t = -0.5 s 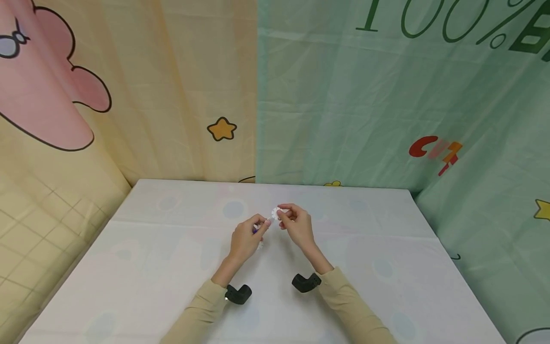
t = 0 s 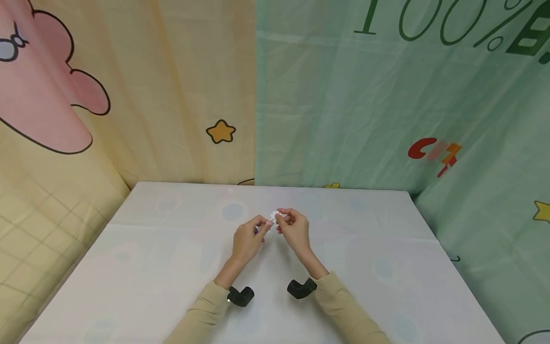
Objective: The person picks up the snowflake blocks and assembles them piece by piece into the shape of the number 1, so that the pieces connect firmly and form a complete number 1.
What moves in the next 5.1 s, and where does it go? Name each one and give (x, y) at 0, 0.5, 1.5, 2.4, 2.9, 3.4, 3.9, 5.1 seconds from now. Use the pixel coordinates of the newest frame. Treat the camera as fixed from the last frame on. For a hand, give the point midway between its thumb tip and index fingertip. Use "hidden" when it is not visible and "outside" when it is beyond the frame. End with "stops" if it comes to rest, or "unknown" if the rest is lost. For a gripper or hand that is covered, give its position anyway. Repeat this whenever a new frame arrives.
multicolored snowflake block chain: (257, 230) (258, 228) (250, 221) (247, 218) (247, 219) (251, 221) (256, 226) (267, 233)
white snowflake block: (275, 217) (275, 217) (262, 214) (260, 211) (261, 212) (263, 213) (264, 216) hidden
white snowflake block: (258, 248) (258, 248) (258, 248) (257, 246) (260, 244) (273, 230) (278, 218) (277, 213)
left hand: (269, 227) (270, 221) (258, 217) (256, 214) (257, 215) (260, 216) (263, 218) (271, 224)
right hand: (274, 214) (276, 214) (274, 219) (255, 244) (259, 244) (271, 229) (277, 215) (276, 211)

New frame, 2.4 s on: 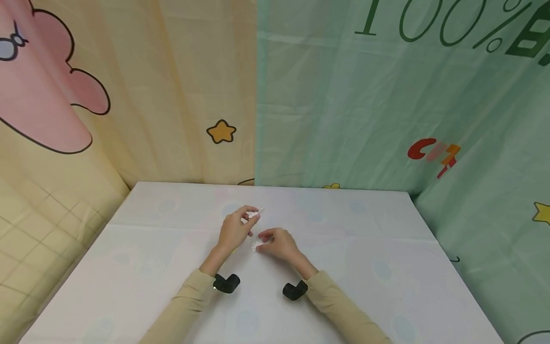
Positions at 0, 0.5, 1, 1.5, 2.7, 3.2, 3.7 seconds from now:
multicolored snowflake block chain: (247, 218) (248, 219) (251, 221) (256, 226) (267, 233) (269, 247) (274, 249)
white snowflake block: (260, 211) (261, 212) (263, 213) (264, 216) hidden hidden (280, 219)
white snowflake block: (257, 247) (260, 244) (273, 230) (279, 218) (278, 213) stops
left hand: (256, 214) (257, 215) (260, 216) (263, 218) (271, 224) (278, 221) (274, 246)
right hand: (255, 244) (259, 244) (271, 229) (277, 215) (276, 211) (280, 208) (280, 209)

